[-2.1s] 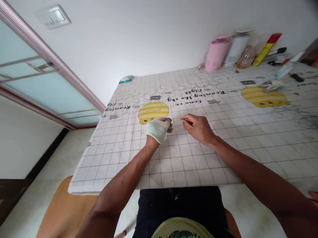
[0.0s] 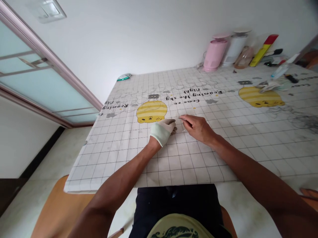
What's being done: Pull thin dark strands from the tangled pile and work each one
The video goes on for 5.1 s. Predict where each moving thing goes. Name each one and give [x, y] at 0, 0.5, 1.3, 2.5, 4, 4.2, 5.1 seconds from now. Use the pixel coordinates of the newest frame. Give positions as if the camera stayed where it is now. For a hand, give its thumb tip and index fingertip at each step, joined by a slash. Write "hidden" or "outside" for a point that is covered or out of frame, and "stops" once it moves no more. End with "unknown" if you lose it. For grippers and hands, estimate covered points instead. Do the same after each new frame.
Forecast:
thin dark strand: [177, 119] [176, 120] [179, 119] [175, 119] [181, 114] [187, 115] hidden
left hand: [175, 124]/[177, 122] [171, 125]/[174, 123] [174, 121]/[175, 126] [165, 120]/[168, 126] [178, 129]/[178, 132] [177, 127]/[176, 131] [176, 126]/[174, 132]
right hand: [184, 121]/[178, 120] [185, 122]/[180, 121] [187, 120]/[182, 119] [186, 119]/[183, 120] [185, 98]/[182, 99] [200, 104]/[197, 104] [269, 117]/[272, 119]

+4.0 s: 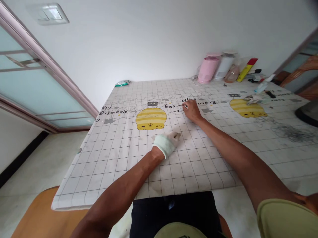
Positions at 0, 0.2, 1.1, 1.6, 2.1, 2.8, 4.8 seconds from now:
thin dark strand: hidden hidden hidden hidden [298, 126] [280, 120] [270, 124]
right hand: [184, 107]/[181, 107] [199, 113]/[196, 113] [258, 127]/[260, 128] [298, 125]/[296, 126] [304, 121]/[305, 122] [279, 119]/[279, 120] [271, 125]/[264, 127]

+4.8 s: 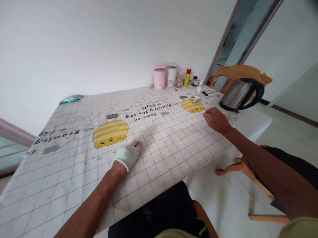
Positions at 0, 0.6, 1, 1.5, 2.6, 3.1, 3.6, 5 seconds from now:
thin dark strand: [204, 116] [141, 128] [137, 129] [132, 138] [133, 135] [133, 133] [134, 132] [131, 138]
left hand: [139, 142]/[140, 145] [137, 137]/[139, 133] [135, 138]/[139, 138] [122, 132]/[126, 133] [131, 134]/[135, 133] [132, 136]/[137, 133] [134, 136]/[138, 133] [126, 133]/[129, 130]
right hand: [204, 116]/[201, 118] [142, 124]/[143, 127] [137, 125]/[138, 128] [137, 137]/[140, 142] [132, 135]/[134, 139] [135, 132]/[137, 138] [134, 132]/[136, 136] [131, 141]/[133, 144]

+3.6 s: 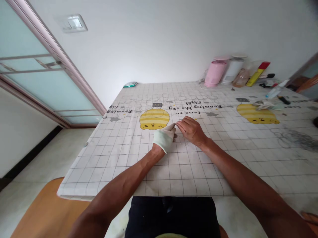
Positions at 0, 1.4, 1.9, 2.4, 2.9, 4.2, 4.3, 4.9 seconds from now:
thin dark strand: [176, 124] [173, 130] [173, 129] [178, 128] [179, 129] [174, 131] [174, 131] [183, 131]
left hand: [175, 128]/[179, 126] [169, 123]/[172, 121] [167, 124]/[170, 121] [177, 128]/[179, 134] [178, 134]/[181, 139] [173, 129]/[173, 135] [173, 128]/[173, 135] [186, 133]/[185, 140]
right hand: [177, 124]/[177, 129] [173, 133]/[173, 135] [176, 131]/[175, 135] [180, 129]/[178, 130] [180, 128]/[177, 129] [176, 135]/[173, 137] [175, 135]/[173, 137] [183, 127]/[181, 129]

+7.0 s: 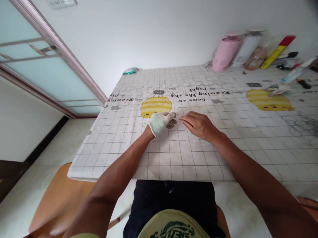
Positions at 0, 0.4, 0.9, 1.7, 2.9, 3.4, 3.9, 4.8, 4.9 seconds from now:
thin dark strand: [178, 118] [177, 121] [175, 116] [190, 106] hidden hidden hidden hidden hidden
left hand: [175, 114]/[177, 119] [174, 112]/[177, 116] [166, 112]/[169, 119] [171, 116]/[169, 123] [170, 116]/[169, 122] stops
right hand: [184, 121]/[179, 122] [181, 124]/[177, 126] [184, 120]/[180, 121] [210, 96]/[208, 97] [255, 103]/[248, 102] outside outside outside outside

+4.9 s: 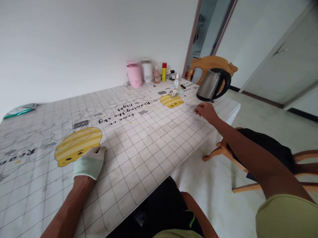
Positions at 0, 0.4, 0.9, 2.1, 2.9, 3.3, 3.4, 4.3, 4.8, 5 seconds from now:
thin dark strand: [194, 111] [183, 110] [124, 131] [110, 149] [109, 151] [114, 140] [112, 142] [115, 140] stops
left hand: [105, 147]/[105, 151] [104, 145]/[106, 147] [110, 144]/[115, 139] [105, 144]/[110, 143] [117, 152]/[122, 155] [111, 143]/[118, 144] [113, 143]/[118, 145] [110, 150]/[114, 140] [114, 150]/[118, 141] [114, 150]/[117, 141]
right hand: [195, 108]/[197, 109] [182, 106]/[186, 107] [122, 128]/[129, 130] [112, 150]/[111, 155] [105, 144]/[105, 146] [117, 136]/[111, 137] [113, 140]/[109, 142] [118, 140]/[118, 142] [116, 137]/[118, 141] [114, 138]/[117, 142]

